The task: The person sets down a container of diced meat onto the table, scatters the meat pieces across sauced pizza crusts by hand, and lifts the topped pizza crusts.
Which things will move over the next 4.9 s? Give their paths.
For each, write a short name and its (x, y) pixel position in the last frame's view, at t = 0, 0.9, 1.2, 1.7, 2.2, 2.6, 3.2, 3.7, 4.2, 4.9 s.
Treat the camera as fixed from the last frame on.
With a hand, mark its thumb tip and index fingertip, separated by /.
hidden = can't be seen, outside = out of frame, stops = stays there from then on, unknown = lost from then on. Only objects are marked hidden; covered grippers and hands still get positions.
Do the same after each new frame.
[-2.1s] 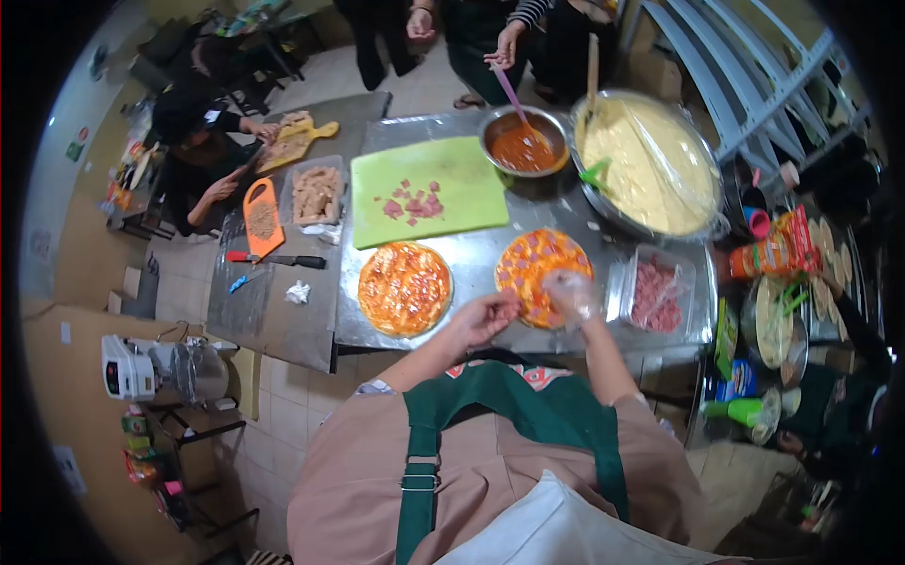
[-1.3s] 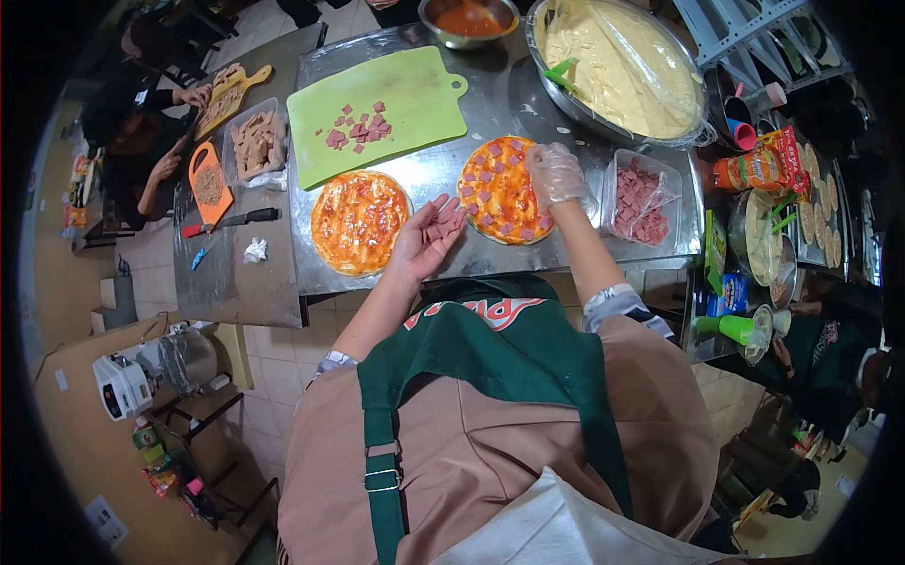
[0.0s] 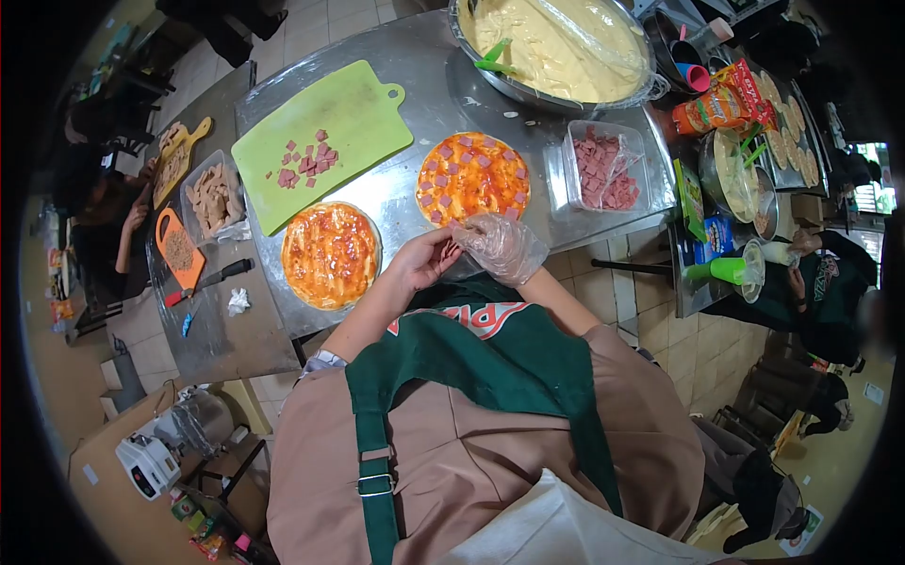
handful of diced pink meat: (447, 250) (441, 238) (460, 228) (442, 226) (450, 227) (474, 235) (469, 258) (454, 245) (424, 239) (426, 229)
left hand: (447, 226)/(458, 232) (442, 220)/(444, 213) (466, 216)/(465, 210) (432, 207)/(445, 199) (436, 198)/(462, 192) (470, 218)/(482, 214) (469, 240)/(476, 244) (453, 226)/(462, 228) (417, 224)/(423, 214) (400, 214)/(425, 202)
right hand: (471, 243)/(463, 233) (494, 174)/(498, 169) (477, 214)/(478, 210) (503, 186)/(509, 187) (470, 217)/(475, 215) (489, 216)/(488, 215) (490, 236)/(491, 237) (482, 207)/(488, 203) (472, 199)/(478, 195) (445, 212)/(449, 209)

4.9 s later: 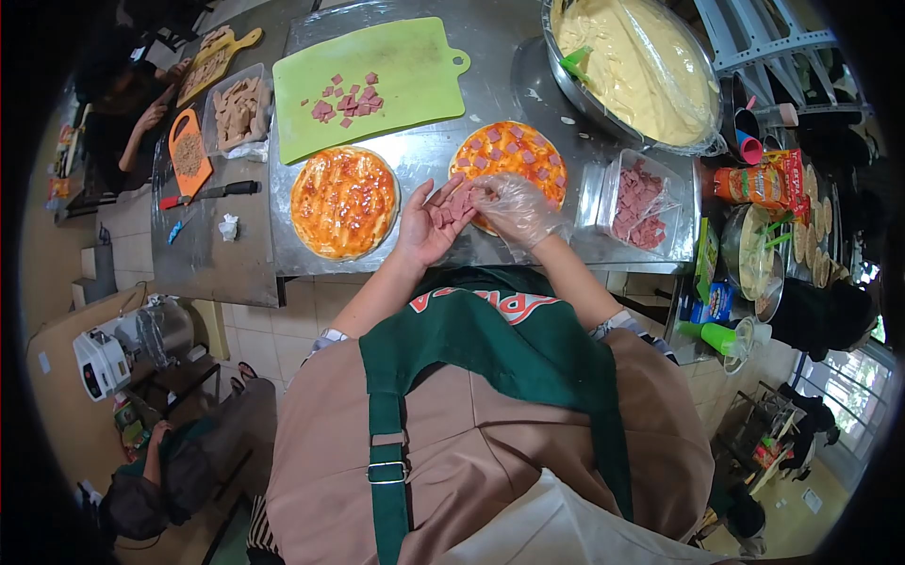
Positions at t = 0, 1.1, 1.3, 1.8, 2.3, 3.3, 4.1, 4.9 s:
handful of diced pink meat: (454, 206) (453, 211) (465, 219) (482, 227) (474, 227) (471, 206) (456, 217) (489, 228)
left hand: (432, 183)/(461, 179) (431, 191)/(458, 185) (455, 192)/(478, 186) (484, 211)/(493, 209) (478, 210)/(482, 205) (458, 185)/(475, 182) (460, 203)/(459, 188) (492, 205)/(503, 203)
right hand: (479, 196)/(483, 194) (481, 190)/(483, 186) (480, 206)/(482, 202) (495, 209)/(500, 208) (510, 179)/(515, 175) (513, 180)/(508, 170) (525, 169)/(533, 168) (513, 222)/(516, 219)

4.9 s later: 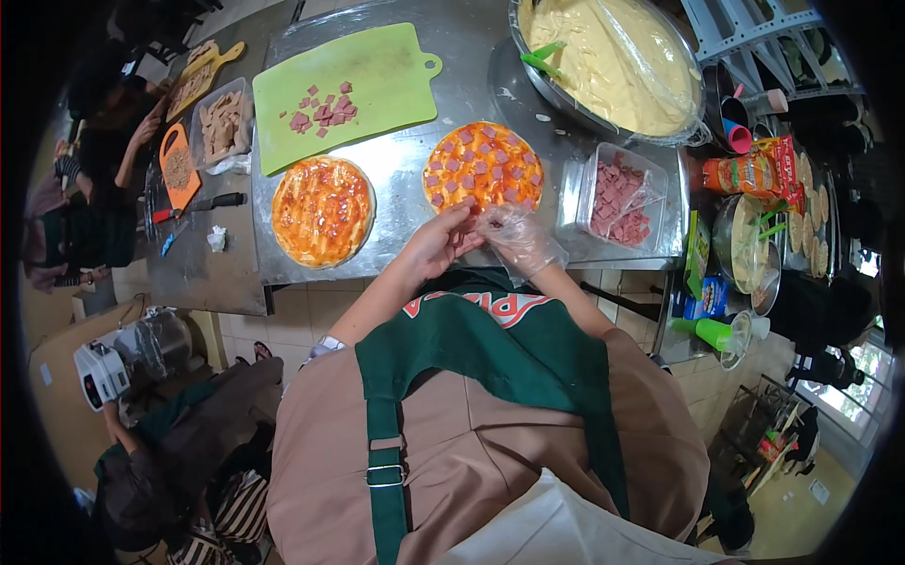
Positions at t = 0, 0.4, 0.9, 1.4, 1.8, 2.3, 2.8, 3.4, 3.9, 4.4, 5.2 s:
handful of diced pink meat: (461, 230) (422, 226) (406, 226) (428, 212) (438, 231) (453, 238) (421, 239) (418, 232) (442, 245) (418, 242) (277, 247)
left hand: (462, 207)/(475, 204) (419, 205)/(433, 199) (407, 221)/(405, 190) (401, 182)/(436, 173) (426, 199)/(455, 191) (453, 224)/(460, 225) (418, 214)/(428, 213) (417, 209)/(430, 209) (437, 217)/(457, 224) (406, 221)/(425, 216) (260, 228)/(277, 214)
right hand: (484, 223)/(488, 220) (518, 182)/(520, 180) (491, 186)/(503, 184) (450, 207)/(456, 200) (451, 230)/(450, 226) (470, 230)/(470, 229) (482, 176)/(493, 179) (490, 206)/(484, 196) (461, 237)/(458, 226) (441, 238)/(432, 239) (329, 162)/(337, 162)

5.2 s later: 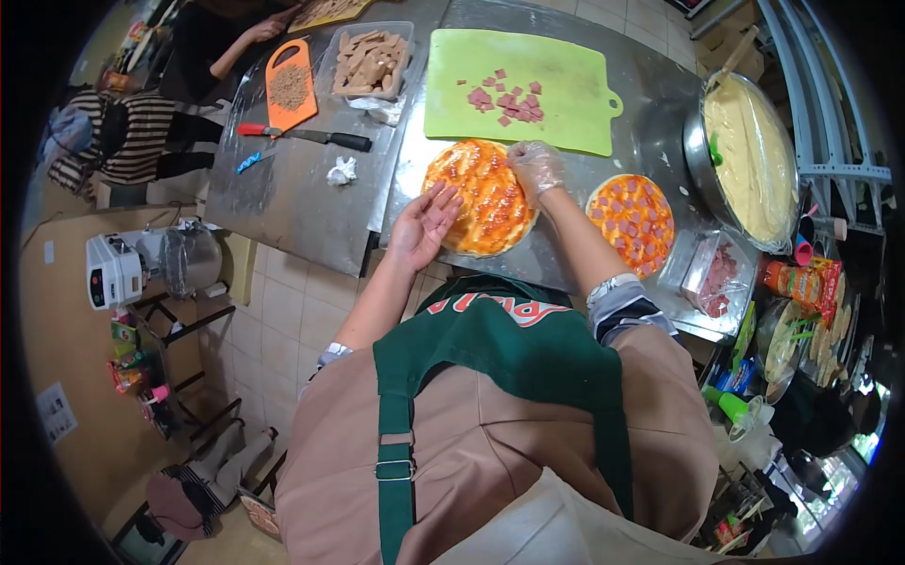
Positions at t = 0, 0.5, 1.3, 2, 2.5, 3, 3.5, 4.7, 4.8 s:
handful of diced pink meat: (434, 219) (439, 192) (456, 202) (466, 200) (462, 199) (463, 192) (478, 211) (462, 200) (458, 198)
left hand: (424, 192)/(442, 184) (426, 156)/(459, 156) (459, 192)/(475, 178) (473, 194)/(474, 188) (464, 192)/(466, 183) (459, 188)/(458, 176) (479, 202)/(487, 197) (465, 190)/(465, 183) (457, 184)/(460, 180)
right hand: (509, 155)/(514, 157) (449, 189)/(457, 185) (468, 196)/(470, 197) (478, 200)/(483, 202) (510, 188)/(516, 190) (511, 180)/(517, 176) (492, 224)/(488, 209) (473, 193)/(475, 192) (470, 187)/(471, 186)

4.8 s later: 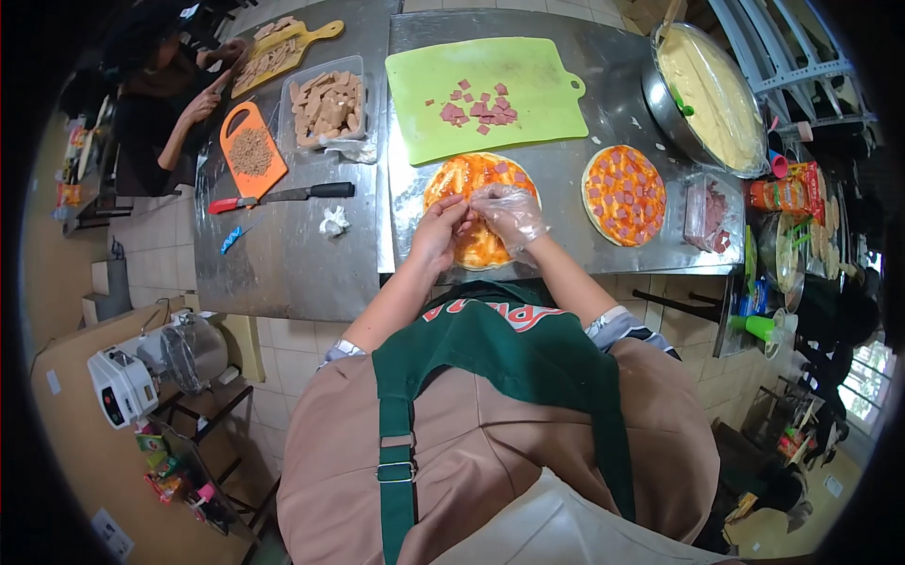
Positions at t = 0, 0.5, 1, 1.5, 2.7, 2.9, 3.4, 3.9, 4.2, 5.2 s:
handful of diced pink meat: (465, 216) (424, 225) (426, 219) hidden hidden hidden hidden hidden hidden hidden
handful of diced pink meat: (486, 110) (486, 110) (486, 110) (486, 110) (478, 111) (465, 115) (453, 113) (440, 125) (446, 138) (439, 262)
left hand: (462, 203)/(460, 198) (390, 200)/(418, 189) (401, 204)/(421, 190) (375, 211)/(398, 196) (441, 112)/(433, 101) (448, 105)/(438, 84) (433, 98)/(453, 100) (415, 112)/(437, 99) (430, 116)/(448, 104) (435, 241)/(444, 241)
right hand: (475, 202)/(473, 201) (469, 166)/(481, 164) (455, 195)/(457, 200) (437, 208)/(430, 206) (485, 119)/(492, 93) (477, 126)/(474, 116) (469, 106)/(463, 104) (471, 99)/(462, 96) (452, 134)/(451, 126) (447, 249)/(447, 241)

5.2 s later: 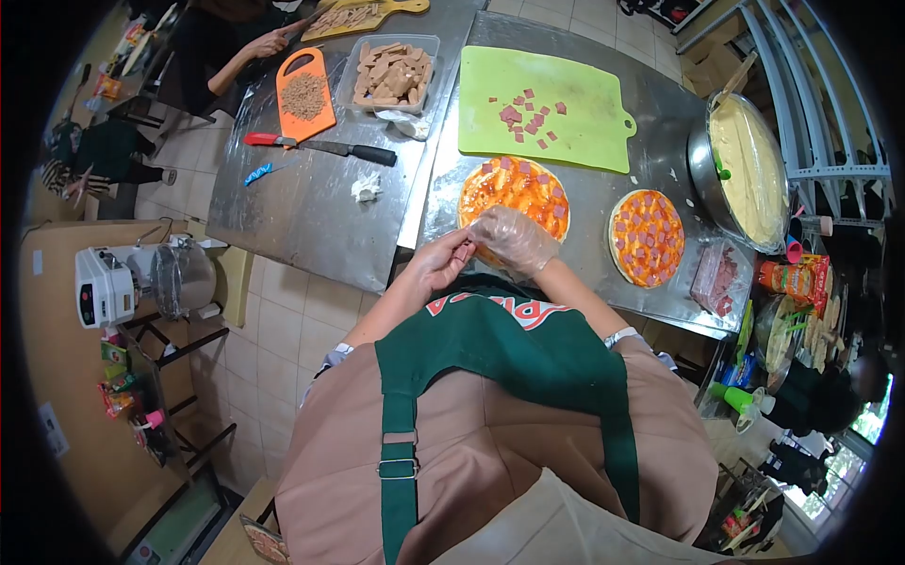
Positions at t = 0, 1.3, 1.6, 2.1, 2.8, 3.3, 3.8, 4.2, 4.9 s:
handful of diced pink meat: (461, 250) (427, 246) (425, 251) (433, 243) (453, 226) (451, 231) (451, 229) (448, 225) (438, 242)
left hand: (465, 228)/(473, 231) (427, 223)/(435, 220) (424, 227)/(433, 225) (433, 222)/(441, 220) (461, 216)/(469, 207) (459, 215)/(470, 206) (459, 214)/(469, 205) (457, 208)/(467, 200) (444, 219)/(449, 220)
right hand: (478, 236)/(478, 230) (465, 206)/(466, 199) (463, 204)/(465, 201) (481, 200)/(486, 196) (478, 220)/(488, 219) (479, 232)/(476, 228) (478, 230)/(483, 229) (477, 231)/(484, 229) (481, 234)/(488, 237)

